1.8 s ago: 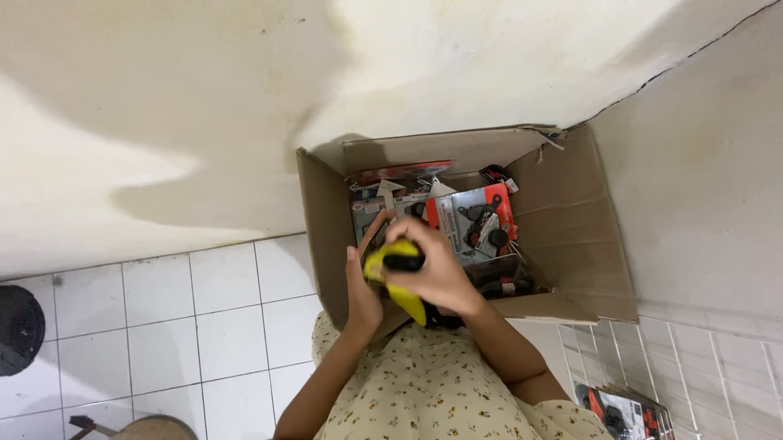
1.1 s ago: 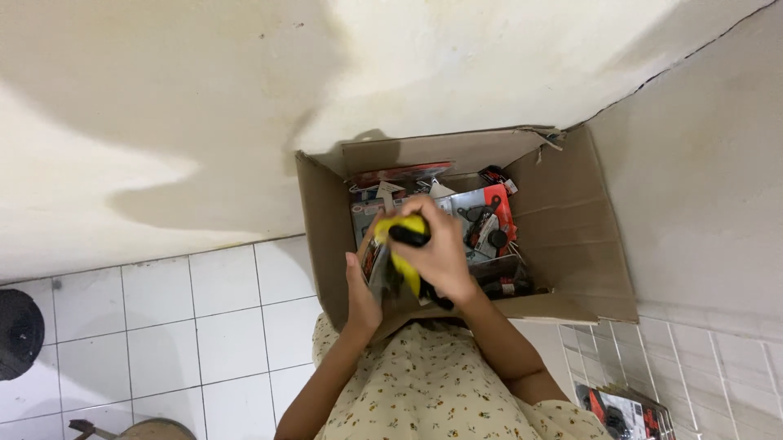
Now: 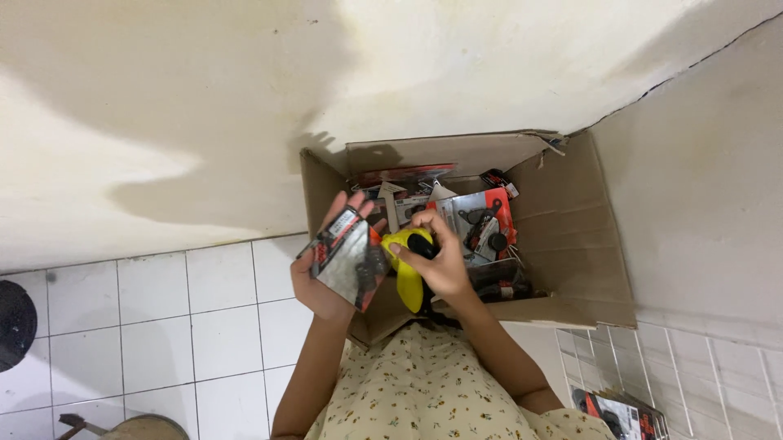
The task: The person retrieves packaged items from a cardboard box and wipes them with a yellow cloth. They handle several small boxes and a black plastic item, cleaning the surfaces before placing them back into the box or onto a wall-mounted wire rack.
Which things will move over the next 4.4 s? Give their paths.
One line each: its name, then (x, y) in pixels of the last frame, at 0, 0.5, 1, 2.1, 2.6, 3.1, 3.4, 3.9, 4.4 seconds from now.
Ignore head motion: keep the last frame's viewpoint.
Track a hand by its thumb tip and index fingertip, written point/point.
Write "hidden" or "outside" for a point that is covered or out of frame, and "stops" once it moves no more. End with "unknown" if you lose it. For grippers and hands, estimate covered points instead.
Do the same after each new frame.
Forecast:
yellow cloth with black trim: (407, 262) (388, 285) (377, 297) (391, 276) (395, 271) (396, 255) (401, 260) (414, 276) (435, 283)
small red-and-black blister pack of parts: (346, 257) (332, 245) (344, 250) (351, 281) (338, 268) (360, 274) (358, 255) (349, 262) (379, 247)
left hand: (316, 248)/(348, 193) (285, 246)/(306, 183) (311, 276)/(305, 203) (342, 317)/(326, 264) (292, 291)/(296, 223) (334, 262)/(374, 209) (339, 253)/(368, 207) (297, 260)/(320, 202) (313, 235)/(327, 209)
right hand: (393, 248)/(409, 231) (389, 284)/(388, 281) (371, 302)/(380, 291) (385, 244)/(407, 236) (393, 240)/(414, 233) (400, 258)/(395, 244) (371, 295)/(363, 298) (404, 279)/(414, 271) (420, 268)/(445, 269)

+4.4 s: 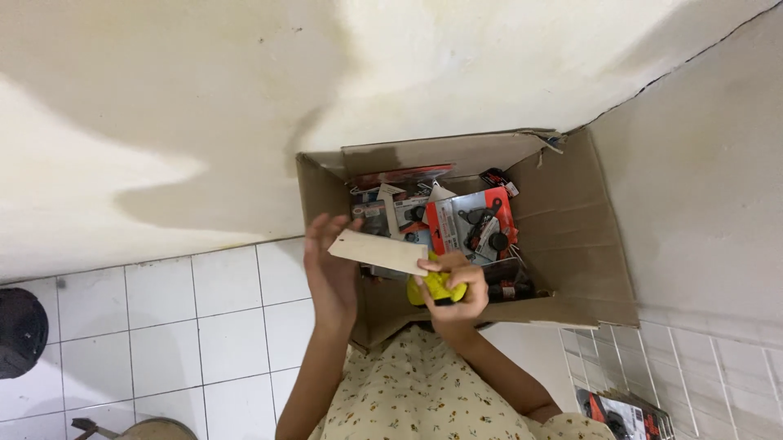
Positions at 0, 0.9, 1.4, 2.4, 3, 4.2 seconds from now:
yellow cloth with black trim: (436, 287) (393, 280) (380, 293) (380, 257) (384, 267) (398, 251)
small red-and-black blister pack of parts: (379, 252) (342, 254) (357, 249) (350, 267) (338, 261) (376, 265)
left hand: (313, 240)/(327, 214) (283, 257)/(332, 208) (299, 260)/(347, 214) (313, 268)/(348, 229) (294, 264)/(336, 230) (350, 276)/(380, 231)
right hand: (421, 272)/(445, 273) (383, 275)/(385, 262) (389, 286)/(380, 261) (384, 267)/(376, 238) (382, 262)/(380, 243) (397, 258)/(392, 234)

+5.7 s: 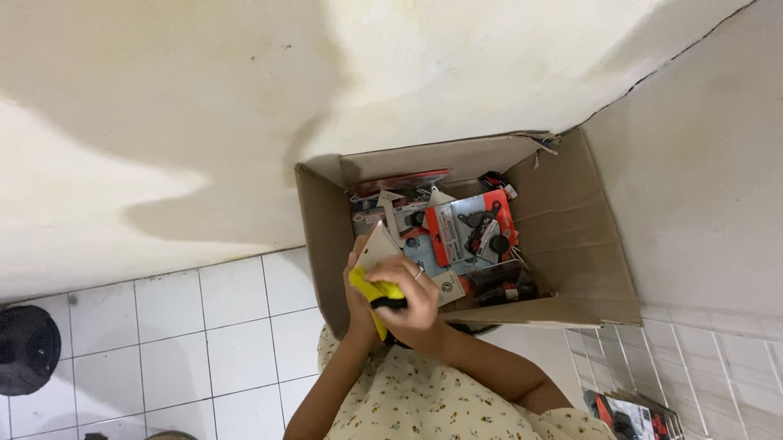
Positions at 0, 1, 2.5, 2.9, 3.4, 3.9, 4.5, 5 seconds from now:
yellow cloth with black trim: (377, 295) (393, 292) (402, 262) (391, 285) (429, 295) (431, 249) (406, 228) (404, 235)
small red-and-black blister pack of parts: (379, 253) (346, 266) (380, 285) (362, 269) (392, 253) (354, 244) (385, 259) (385, 262)
left hand: (350, 263)/(367, 247) (313, 263)/(335, 239) (383, 261)/(399, 245) (355, 257)/(359, 227) (372, 266)/(373, 237) (318, 249)/(325, 225) (362, 253)/(364, 229) (363, 253)/(364, 228)
right hand: (373, 292)/(371, 279) (384, 301)/(385, 282) (389, 282)/(391, 263) (393, 283)/(398, 262) (431, 250)/(424, 234) (444, 253)/(445, 237) (401, 238)/(393, 220) (394, 234)/(386, 218)

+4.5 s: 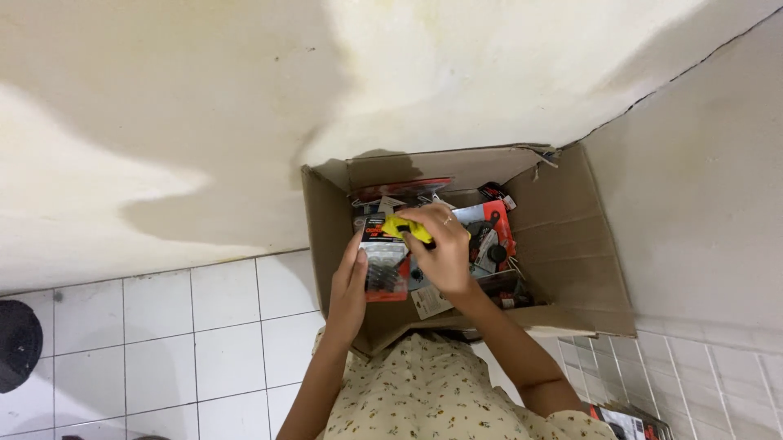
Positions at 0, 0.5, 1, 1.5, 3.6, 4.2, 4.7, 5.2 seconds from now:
yellow cloth with black trim: (407, 229) (406, 235) (411, 257) (413, 271) (483, 375) stops
small red-and-black blister pack of parts: (384, 260) (384, 264) (365, 248) (360, 258) outside outside outside outside
left hand: (361, 254)/(365, 230) (363, 253)/(364, 230) (338, 247)/(344, 223) (346, 262)/(377, 226) unknown
right hand: (401, 240)/(394, 221) (394, 236)/(387, 219) (401, 254)/(409, 238) (406, 267)/(412, 253) outside outside outside outside

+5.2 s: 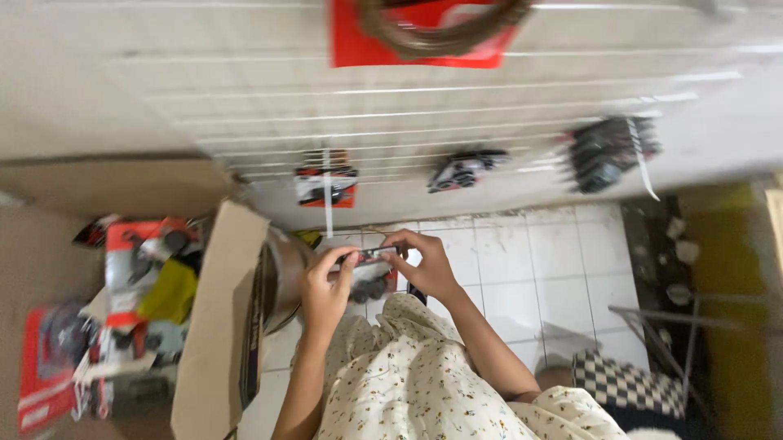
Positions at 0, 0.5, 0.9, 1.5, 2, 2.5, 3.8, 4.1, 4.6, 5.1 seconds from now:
yellow cloth with black trim: (169, 291) (169, 291) (169, 291) (169, 291) (169, 291) (169, 291) (169, 291) (169, 291) (169, 291) (59, 239)
small red-and-black blister pack of parts: (373, 274) (537, 276) (625, 214) (576, 146) (565, 120) (555, 115) hidden hidden hidden hidden
left hand: (357, 254)/(358, 248) (544, 255)/(546, 250) (634, 193)/(632, 191) (572, 161)/(564, 136) (564, 137)/(547, 109) (519, 115)/(501, 101) (367, 261)/(378, 245) (193, 347)/(208, 317) (38, 380)/(52, 359) (11, 398)/(18, 383)
right hand: (389, 252)/(390, 244) (554, 263)/(557, 259) (645, 200)/(648, 199) (601, 132)/(602, 128) (584, 98)/(587, 93) (587, 91)/(571, 75) (344, 252)/(330, 264) (221, 246)/(240, 268) outside/(13, 248) (101, 242)/(90, 229)

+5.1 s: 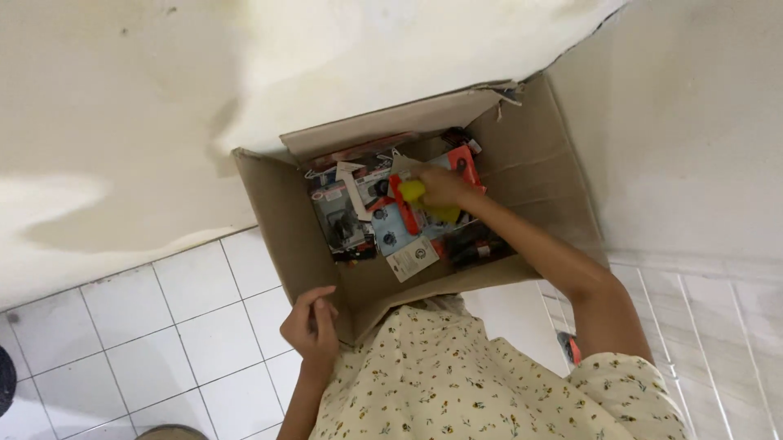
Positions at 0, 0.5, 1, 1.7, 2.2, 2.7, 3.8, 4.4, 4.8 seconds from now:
yellow cloth with black trim: (423, 198) (358, 215) (385, 262) (415, 263) (410, 248) (393, 260) (389, 245) (365, 267) (377, 262)
white-backed blister pack with dark part: (339, 218) (339, 218) (353, 258) (361, 261) (361, 280) (380, 291) (373, 279) (348, 262) (339, 263)
left hand: (321, 294)/(331, 287) (312, 303)/(327, 297) (323, 299)/(333, 291) (389, 297)/(349, 248) (331, 285)/(376, 272) (352, 288)/(383, 280) (358, 291)/(376, 287) (326, 286)/(351, 266) (306, 291)/(338, 259)
right hand: (418, 207)/(422, 187) (356, 229)/(340, 193) (370, 272)/(373, 253) (400, 269)/(387, 247) (395, 276)/(395, 247) (392, 271)/(390, 247) (366, 268)/(376, 244) (358, 277)/(364, 252) (356, 296)/(360, 272)

